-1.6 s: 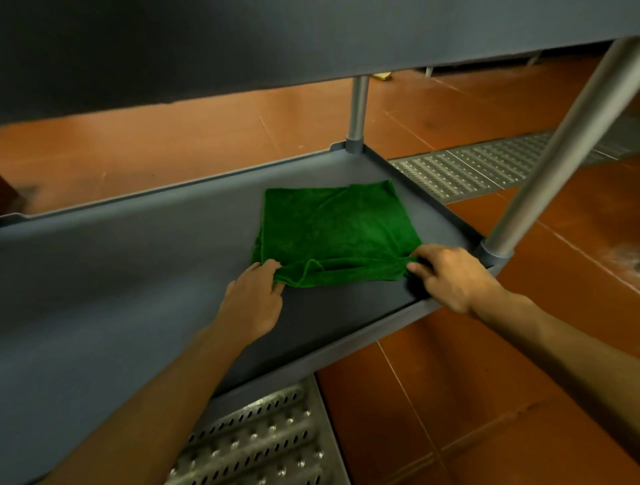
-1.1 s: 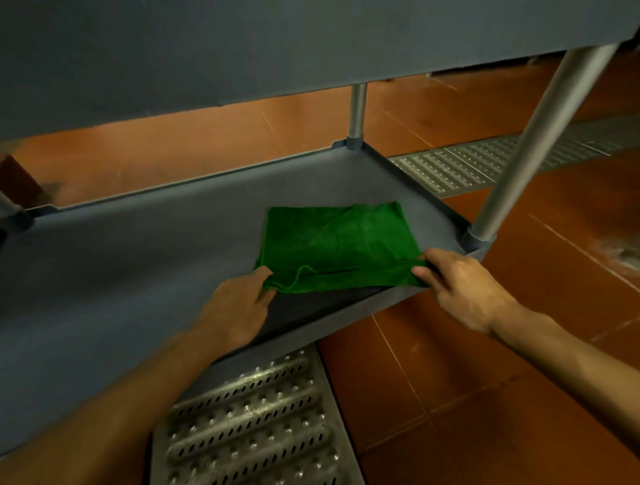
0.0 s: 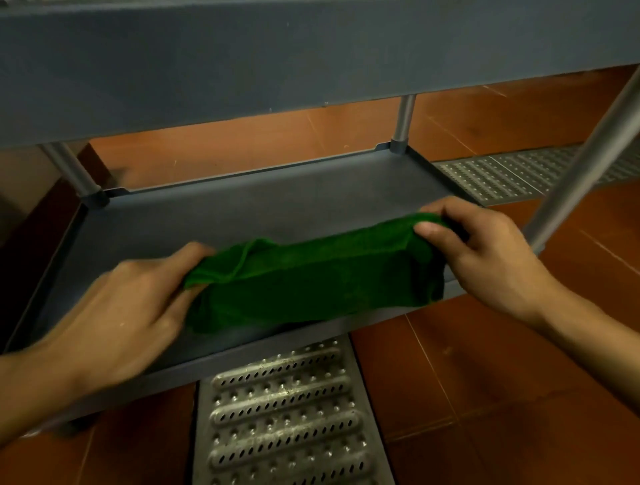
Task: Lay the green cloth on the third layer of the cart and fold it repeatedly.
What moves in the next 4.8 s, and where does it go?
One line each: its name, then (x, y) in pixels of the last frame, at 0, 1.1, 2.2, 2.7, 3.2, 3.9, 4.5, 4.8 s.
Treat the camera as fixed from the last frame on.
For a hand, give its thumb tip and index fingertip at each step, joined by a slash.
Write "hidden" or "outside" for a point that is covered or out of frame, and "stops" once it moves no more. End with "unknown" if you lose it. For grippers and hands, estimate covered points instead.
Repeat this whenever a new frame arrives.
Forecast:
green cloth: (318, 277) (305, 293) (185, 324) (127, 335) (98, 337) (129, 343) (227, 321) (282, 307)
left hand: (201, 286)/(225, 264) (100, 350)/(97, 310) (90, 330)/(78, 306) (92, 331)/(80, 310) (85, 330)/(70, 306) (81, 325)/(75, 307) (95, 325)/(90, 320) (97, 323)/(92, 326)
right hand: (419, 222)/(413, 224) (350, 301)/(345, 288) (209, 350)/(201, 335) (141, 368)/(138, 353) (105, 364)/(92, 339) (149, 361)/(127, 324) (278, 322)/(258, 292) (331, 307)/(310, 277)

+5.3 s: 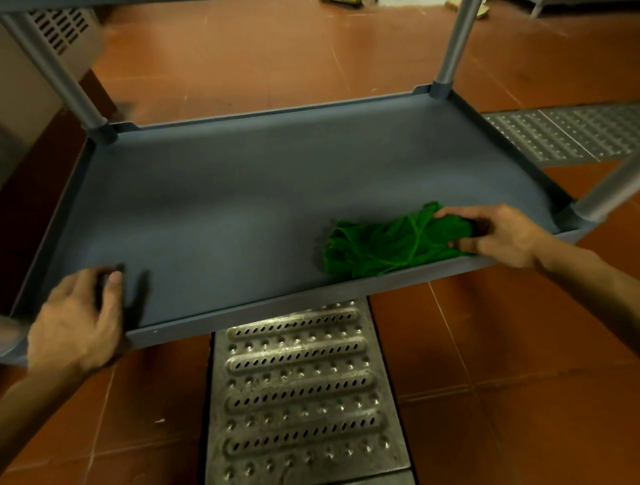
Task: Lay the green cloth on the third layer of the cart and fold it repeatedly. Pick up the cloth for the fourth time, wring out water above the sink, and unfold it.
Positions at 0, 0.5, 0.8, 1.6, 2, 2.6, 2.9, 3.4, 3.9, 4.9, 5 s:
green cloth: (400, 243) (457, 228) (462, 226) (420, 238) (359, 249) (293, 266) (26, 367) hidden hidden hidden hidden
left hand: (118, 273)/(109, 278) (229, 268)/(219, 255) (250, 278)/(238, 259) (251, 276)/(238, 254) (254, 276)/(237, 241) (236, 287)/(244, 282) outside unknown
right hand: (455, 244)/(436, 217) (516, 233)/(501, 204) (527, 234)/(506, 203) (457, 248)/(440, 218) (391, 259)/(372, 231) (334, 275)/(311, 245) (172, 322)/(62, 202) unknown

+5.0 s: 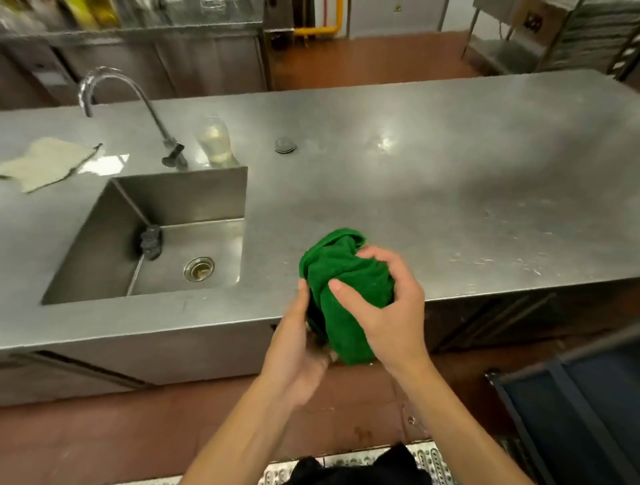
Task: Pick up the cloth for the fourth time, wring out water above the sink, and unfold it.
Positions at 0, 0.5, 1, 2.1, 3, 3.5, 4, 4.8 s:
green cloth: (346, 292) (197, 261) (142, 172) (123, 153) (91, 194) outside outside outside
left hand: (309, 278)/(339, 280) (184, 242)/(189, 244) (103, 151)/(156, 159) (117, 151)/(115, 155) (48, 168)/(86, 192) outside outside outside
right hand: (332, 286)/(355, 261) (191, 235)/(211, 230) (144, 167)/(129, 137) (127, 141)/(129, 149) (73, 152)/(90, 172) outside/(0, 169) outside outside

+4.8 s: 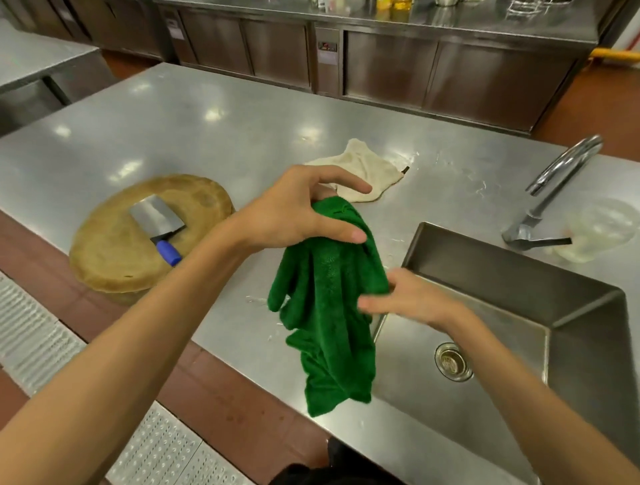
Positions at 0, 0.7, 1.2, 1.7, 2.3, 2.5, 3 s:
green cloth: (332, 300) (319, 301) (312, 297) (318, 339) (322, 320) (316, 283) (294, 381)
left hand: (360, 236)/(366, 190) (327, 209)/(328, 183) (289, 270)/(303, 250) (269, 230)/(278, 224) (263, 198)/(270, 186) (240, 165)/(243, 151) (221, 359)/(226, 351)
right hand: (351, 304)/(344, 292) (305, 287)/(313, 265) (310, 258)/(316, 247) (410, 330)/(416, 331) (491, 322)/(482, 327) (495, 285)/(483, 289) (369, 443)/(376, 477)

